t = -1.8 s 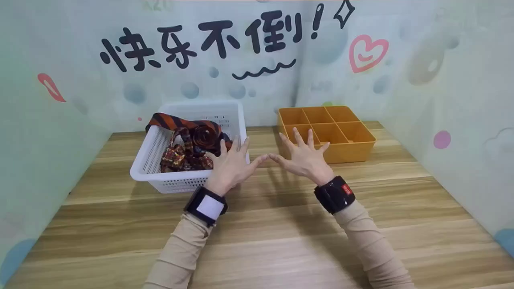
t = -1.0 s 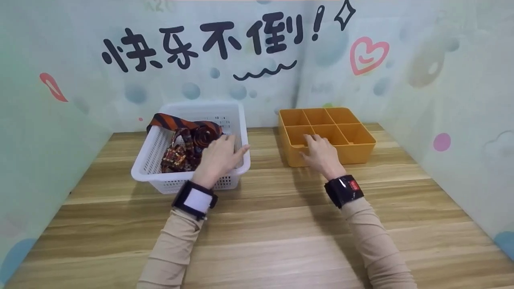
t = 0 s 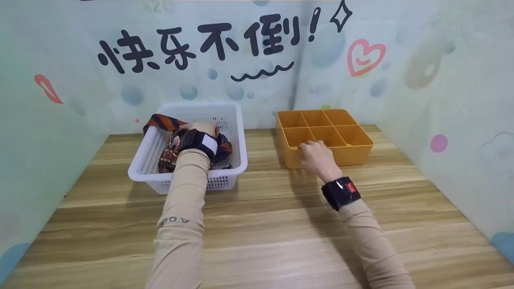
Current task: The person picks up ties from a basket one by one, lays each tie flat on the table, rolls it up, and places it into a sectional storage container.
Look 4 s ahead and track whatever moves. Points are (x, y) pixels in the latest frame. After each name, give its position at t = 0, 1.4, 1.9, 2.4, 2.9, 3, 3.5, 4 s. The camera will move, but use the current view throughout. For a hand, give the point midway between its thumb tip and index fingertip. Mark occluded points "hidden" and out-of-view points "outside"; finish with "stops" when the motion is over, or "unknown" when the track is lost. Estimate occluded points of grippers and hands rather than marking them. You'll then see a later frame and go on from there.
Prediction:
orange and navy striped tie: (193, 131) (244, 110) (284, 121) (281, 155) (276, 203) (274, 203) (271, 203) (269, 198)
left hand: (214, 124) (242, 98) (279, 101) (257, 145) (229, 205) (219, 207) (185, 211) (159, 206)
right hand: (299, 148) (263, 135) (268, 130) (293, 143) (306, 176) (309, 177) (337, 176) (360, 173)

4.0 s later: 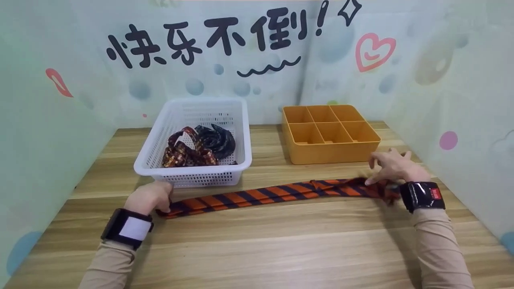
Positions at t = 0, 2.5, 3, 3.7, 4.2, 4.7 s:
left hand: (166, 200) (150, 199) (149, 200) (147, 200) (142, 200) (139, 199)
right hand: (366, 170) (350, 168) (193, 198) (284, 190) (347, 179) (386, 178)

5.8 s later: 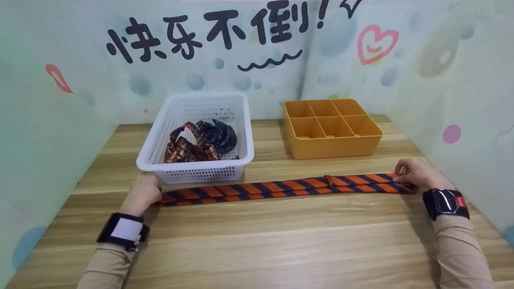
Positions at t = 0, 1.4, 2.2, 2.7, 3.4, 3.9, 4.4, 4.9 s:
left hand: (153, 190) (136, 190) (136, 180) (143, 187) (147, 195) (156, 191) (164, 193) (163, 194)
right hand: (393, 172) (399, 182) (398, 175) stops

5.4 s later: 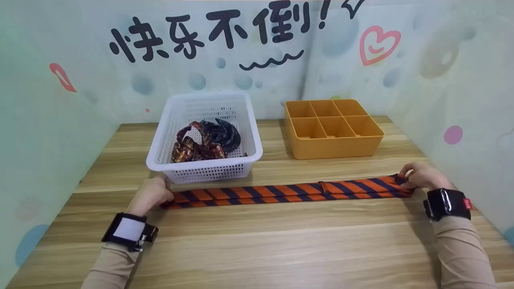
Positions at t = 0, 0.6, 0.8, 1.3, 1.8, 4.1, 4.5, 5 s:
orange and navy striped tie: (287, 193) (288, 194) (287, 194) (289, 194) (288, 194) (293, 194) stops
left hand: (167, 190) (168, 188) (171, 189) (172, 190) (174, 193) (189, 187) stops
right hand: (400, 178) (401, 180) (401, 180) (401, 180) (401, 180) (325, 169) (202, 188) (197, 194)

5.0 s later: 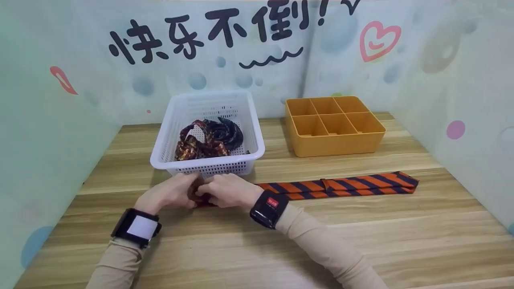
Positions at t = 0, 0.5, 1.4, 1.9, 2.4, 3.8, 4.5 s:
left hand: (197, 190) (201, 189) (209, 184) (213, 182) (217, 185) (223, 194) (225, 188)
right hand: (203, 194) (207, 193) (211, 187) (216, 186) (227, 191) (237, 196) (238, 190)

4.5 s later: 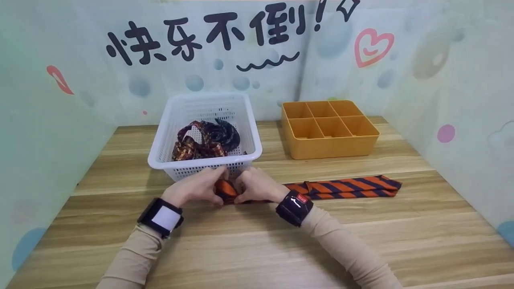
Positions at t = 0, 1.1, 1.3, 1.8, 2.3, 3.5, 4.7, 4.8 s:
orange and navy striped tie: (304, 189) (307, 187) (309, 187) (307, 187) (305, 186) (277, 195) stops
left hand: (223, 189) (234, 188) (239, 185) (237, 187) (238, 187) (240, 188) stops
right hand: (235, 191) (234, 187) (236, 183) (242, 187) (243, 187) (246, 185) (252, 188) (251, 186)

